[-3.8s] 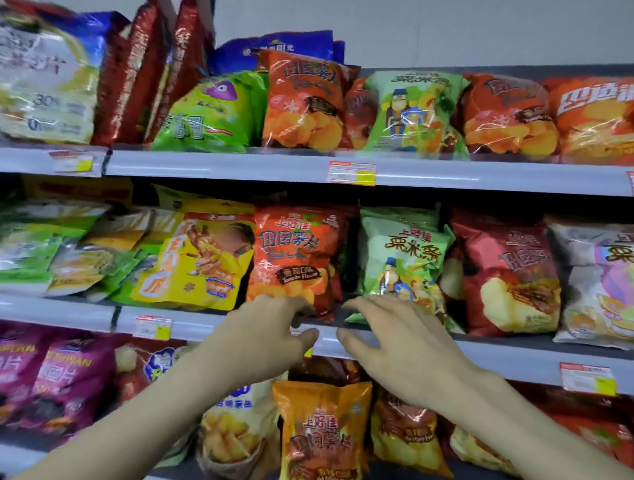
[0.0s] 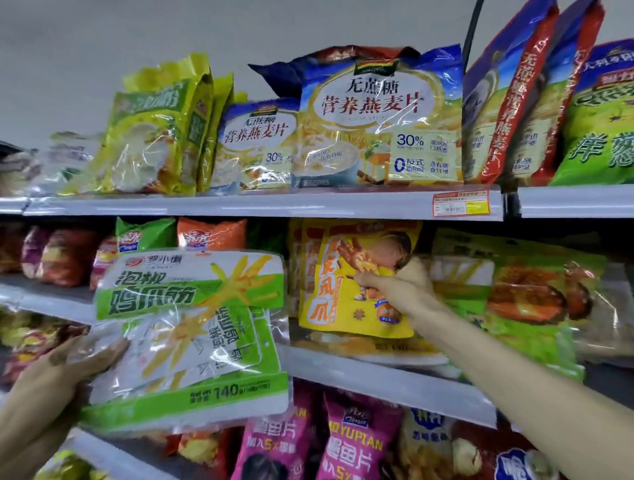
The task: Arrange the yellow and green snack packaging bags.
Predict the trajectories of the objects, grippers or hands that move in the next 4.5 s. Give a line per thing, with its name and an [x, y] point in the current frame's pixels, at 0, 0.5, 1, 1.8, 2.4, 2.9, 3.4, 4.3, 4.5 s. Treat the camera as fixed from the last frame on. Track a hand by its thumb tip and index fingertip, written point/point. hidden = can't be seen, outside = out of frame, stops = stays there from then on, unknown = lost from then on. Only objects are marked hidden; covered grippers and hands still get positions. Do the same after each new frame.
yellow chicken feet snack pouch: [361, 279] [323, 294] [356, 294] stops
green and white chicken tendon snack pouches: hidden hidden [278, 339] [543, 303] [567, 313] [576, 313] [575, 325] [622, 330] [622, 330]
right hand: [350, 279]/[372, 281] [312, 295]/[353, 284] [359, 294]/[368, 328] [613, 360]/[626, 324] outside outside outside [590, 405]/[567, 356] [516, 416]/[495, 378]

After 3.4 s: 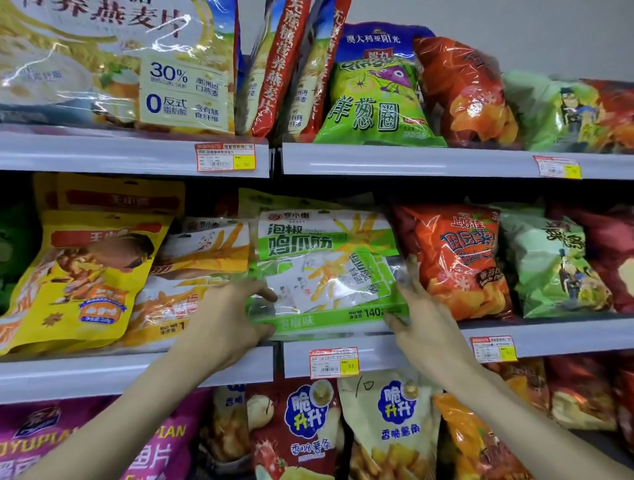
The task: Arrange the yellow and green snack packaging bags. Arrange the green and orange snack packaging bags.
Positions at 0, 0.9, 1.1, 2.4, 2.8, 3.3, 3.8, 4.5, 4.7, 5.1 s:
green and white chicken tendon snack pouches: [329, 272] [347, 272] [347, 272] hidden hidden hidden hidden hidden hidden hidden
left hand: [274, 324]/[275, 296] [242, 346]/[237, 313] [170, 379]/[159, 350] outside outside outside outside outside outside outside
right hand: [390, 318]/[388, 283] [325, 342]/[320, 302] [258, 375]/[254, 339] outside outside outside outside outside outside outside

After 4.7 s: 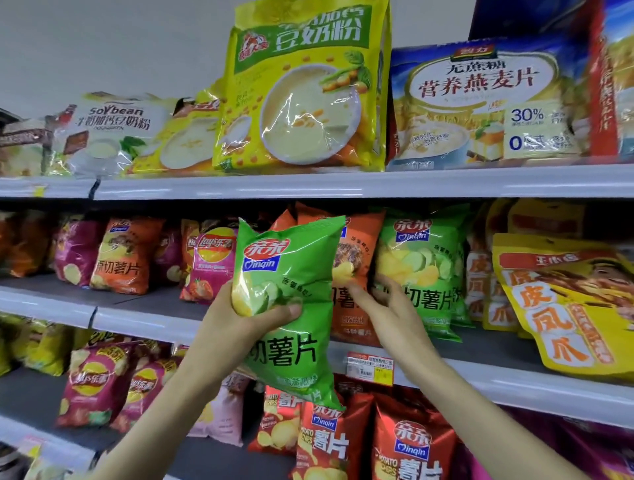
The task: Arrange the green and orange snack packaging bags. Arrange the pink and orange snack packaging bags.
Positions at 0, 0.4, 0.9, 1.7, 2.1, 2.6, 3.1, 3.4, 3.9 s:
green Qinqin cucumber chip bag: [289, 309] [389, 292] [435, 268] [434, 276] stops
orange Qinqin potato chip bag: [352, 272] [322, 269] stops
left hand: [302, 319]/[277, 289] [413, 294]/[353, 265] [416, 306]/[397, 252] [403, 326]/[382, 279] [357, 343]/[345, 316] [222, 349]/[215, 332] [137, 298]/[139, 282] [122, 294]/[128, 279] [119, 272]/[98, 246]
right hand: [347, 283]/[367, 270] [388, 337]/[402, 289] [448, 293]/[453, 264] [482, 336]/[496, 334] [399, 351]/[402, 339] [257, 350]/[262, 329] [177, 296]/[198, 273] [179, 282]/[210, 245] [182, 276]/[232, 239]

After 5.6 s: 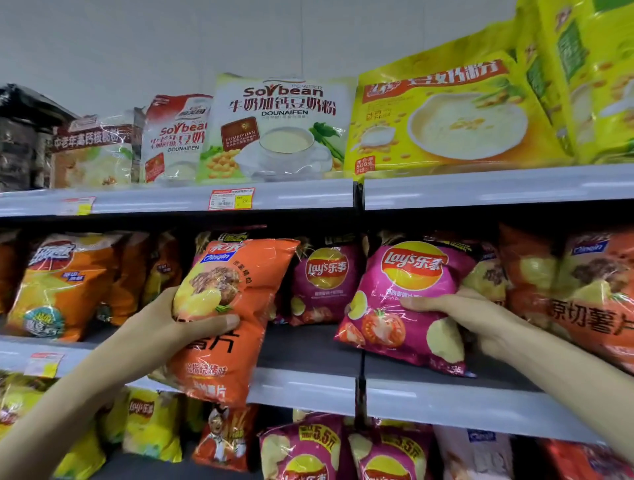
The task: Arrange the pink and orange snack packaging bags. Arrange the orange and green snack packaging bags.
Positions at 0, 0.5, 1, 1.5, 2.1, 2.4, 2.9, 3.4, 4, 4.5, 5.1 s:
pink Lay's tomato chip bag: [408, 302] [326, 296] [309, 287] [309, 287] [309, 287] [309, 287] [309, 287] hidden hidden hidden hidden
orange Qinqin potato chip bag: [226, 317] [247, 304] [343, 315] [464, 295] [500, 289] [506, 287] [509, 290] [509, 290] hidden hidden hidden
left hand: [239, 326]/[225, 300] [254, 313]/[224, 280] [355, 323]/[326, 290] [500, 282]/[433, 276] [516, 336]/[480, 272] [515, 348]/[481, 281] [564, 364]/[554, 349] outside unknown
right hand: [402, 311]/[411, 298] [311, 305]/[337, 284] [384, 289]/[379, 296] [461, 322]/[477, 277] [526, 323]/[553, 272] [528, 339]/[551, 285] [608, 367]/[606, 341] outside unknown

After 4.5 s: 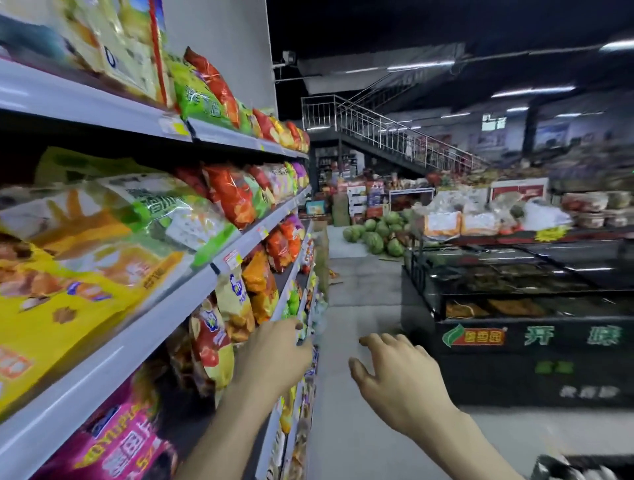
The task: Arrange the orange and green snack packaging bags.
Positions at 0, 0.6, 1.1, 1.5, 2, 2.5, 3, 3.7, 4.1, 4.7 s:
red-orange Oishi tomato chip bag: [213, 86] [213, 86] [213, 86] [213, 86] [213, 86] [213, 86] [218, 100] [249, 32] [259, 56] [239, 114]
light green corn stick bag: [246, 119] [246, 119] [246, 119] [246, 119] [246, 119] [246, 119] [241, 117] [214, 111] [208, 110] [197, 105]
left hand: [311, 334]/[304, 318] [331, 251]/[324, 245] [315, 242]/[309, 243] [311, 239]/[303, 242] [303, 188]/[287, 187] [268, 117]/[255, 87] [236, 112]/[204, 83] [263, 44]/[242, 28] [276, 62]/[245, 43] [249, 106]/[224, 88]
right hand: [350, 357]/[359, 344] [356, 249]/[358, 248] [328, 234]/[331, 237] [312, 229]/[314, 232] [300, 186]/[294, 187] [281, 129]/[273, 125] [260, 121]/[250, 119] [247, 130]/[233, 118] [247, 123]/[240, 124] [275, 136]/[269, 135]

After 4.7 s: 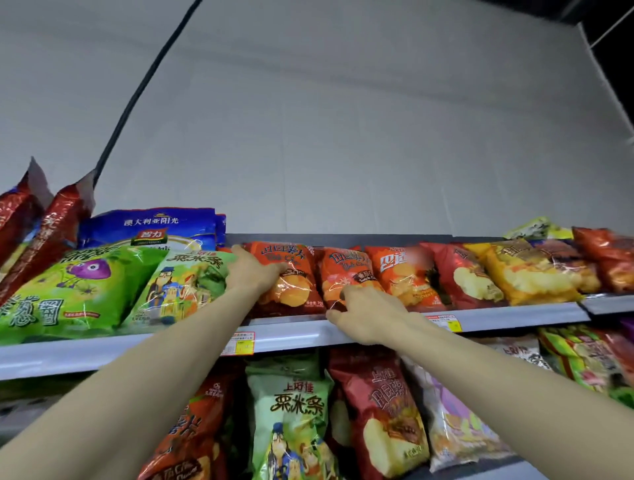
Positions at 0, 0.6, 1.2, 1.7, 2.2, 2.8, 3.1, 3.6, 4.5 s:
red-orange Oishi tomato chip bag: [347, 274] [347, 274] [347, 274] [352, 280] [359, 261] [354, 212] [376, 210] [409, 237] [402, 274]
orange chip bag with white lettering: [404, 277] [404, 277] [404, 277] [406, 277] [414, 277] [396, 280] [372, 285] [394, 286] [394, 286]
left hand: [287, 262]/[239, 250] [290, 287]/[266, 260] [356, 289]/[332, 276] [393, 274]/[336, 247] [390, 260]/[339, 233] [376, 208]/[328, 187] [396, 206]/[350, 183] [434, 231]/[388, 214] [427, 275]/[398, 246]
right hand: [331, 309]/[346, 302] [349, 316]/[365, 298] [399, 293]/[408, 281] [408, 288]/[425, 268] [414, 291]/[429, 271] [386, 288]/[403, 267] [368, 292]/[370, 275] [451, 281]/[451, 282] [469, 287]/[460, 276]

